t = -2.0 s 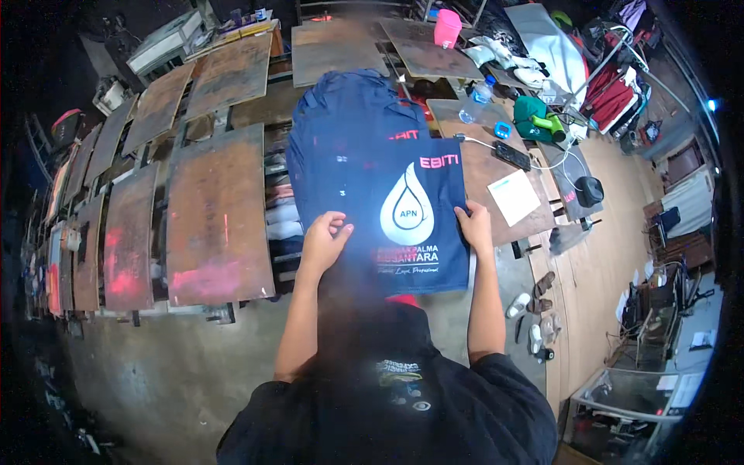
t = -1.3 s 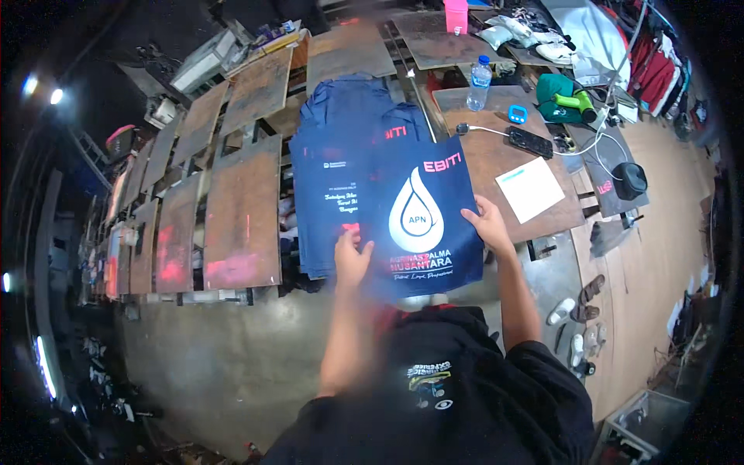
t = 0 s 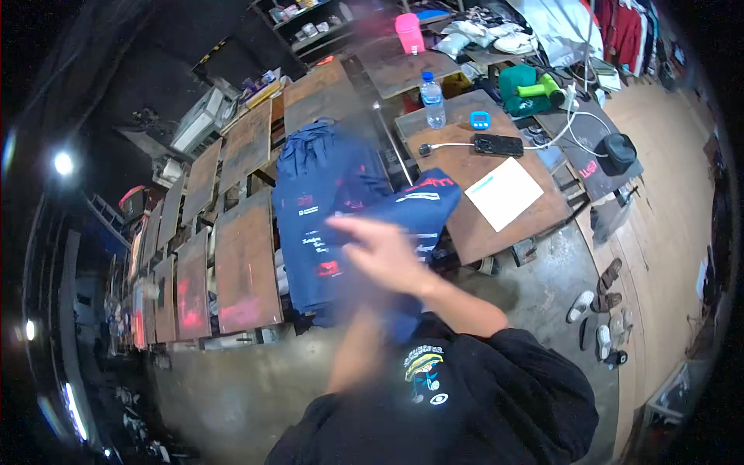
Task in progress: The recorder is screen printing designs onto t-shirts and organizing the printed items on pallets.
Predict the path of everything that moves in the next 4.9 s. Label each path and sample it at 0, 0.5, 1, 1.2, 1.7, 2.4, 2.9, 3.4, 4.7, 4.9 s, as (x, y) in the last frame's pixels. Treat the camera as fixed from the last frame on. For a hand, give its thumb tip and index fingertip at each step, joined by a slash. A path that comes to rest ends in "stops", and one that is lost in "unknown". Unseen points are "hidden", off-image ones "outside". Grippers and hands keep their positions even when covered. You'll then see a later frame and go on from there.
navy tote bag with white droplet logo: (395, 238) (361, 222) (332, 274) (313, 291) (245, 371) (239, 410) (208, 387) (194, 351) (144, 308) (147, 310)
left hand: (393, 236)/(392, 212) (320, 261)/(319, 251) (287, 293)/(286, 284) (267, 309)/(260, 299) (228, 390)/(209, 378) (240, 432)/(232, 429) (201, 406)/(200, 408) (178, 364)/(177, 365) (131, 299)/(133, 297) (142, 305)/(141, 298)
right hand: (359, 245)/(344, 213) (420, 210)/(414, 192) (375, 244)/(371, 210) (352, 262)/(347, 227) (272, 352)/(253, 321) (239, 383)/(231, 377) (205, 355)/(206, 350) (197, 315)/(203, 315) (140, 285)/(142, 284) (139, 291)/(141, 291)

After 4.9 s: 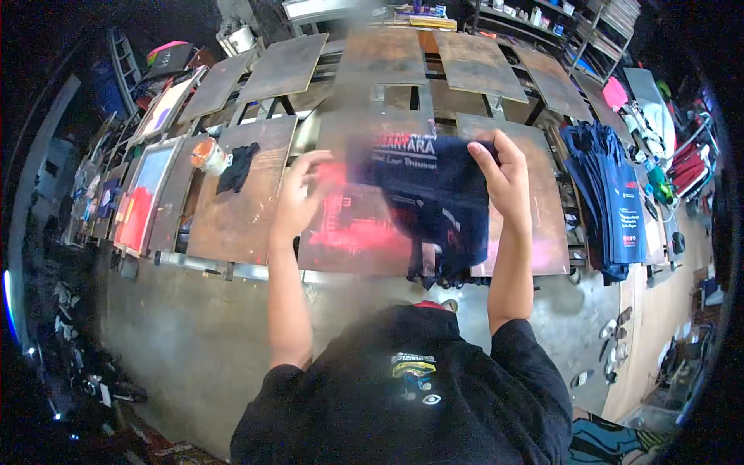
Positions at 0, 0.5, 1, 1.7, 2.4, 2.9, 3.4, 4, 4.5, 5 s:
navy tote bag with white droplet logo: (428, 200) (470, 253) (395, 112) (368, 204) (363, 216) (356, 227) (349, 228) (345, 229) (345, 228) (337, 225)
left hand: (330, 177)/(328, 158) (411, 253)/(423, 229) (301, 128)/(291, 118) (317, 243)/(322, 233) (319, 256)/(323, 248) (307, 266)/(312, 258) (301, 260)/(300, 252) (302, 260)/(299, 254) (301, 259)/(298, 254) (333, 250)/(325, 230)
right hand: (473, 147)/(482, 151) (487, 174)/(492, 180) (478, 61)/(487, 58) (414, 246)/(415, 241) (413, 259)/(412, 254) (404, 276)/(403, 271) (393, 276)/(395, 265) (390, 269)/(397, 269) (390, 270)/(397, 272) (353, 251)/(359, 233)

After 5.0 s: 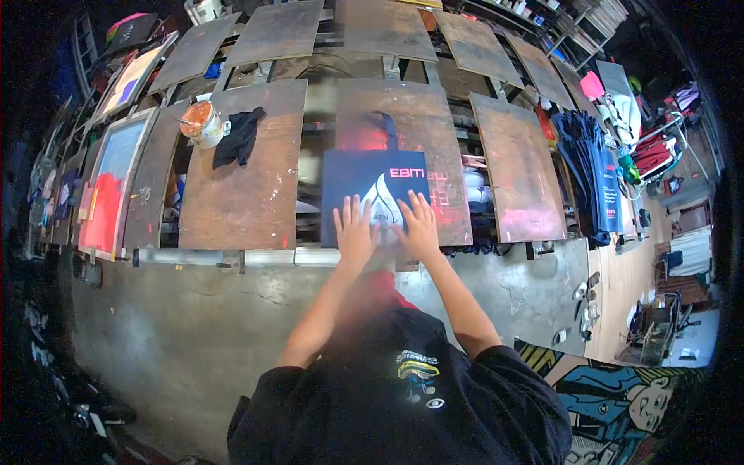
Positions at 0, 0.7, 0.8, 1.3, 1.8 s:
left hand: (376, 224)/(366, 203) (366, 226)/(347, 204) (345, 224)/(323, 209) (315, 240)/(315, 244) (213, 289)/(213, 285)
right hand: (398, 224)/(406, 205) (386, 232)/(393, 206) (387, 233)/(395, 206) (385, 231)/(392, 201) (273, 242)/(268, 214)

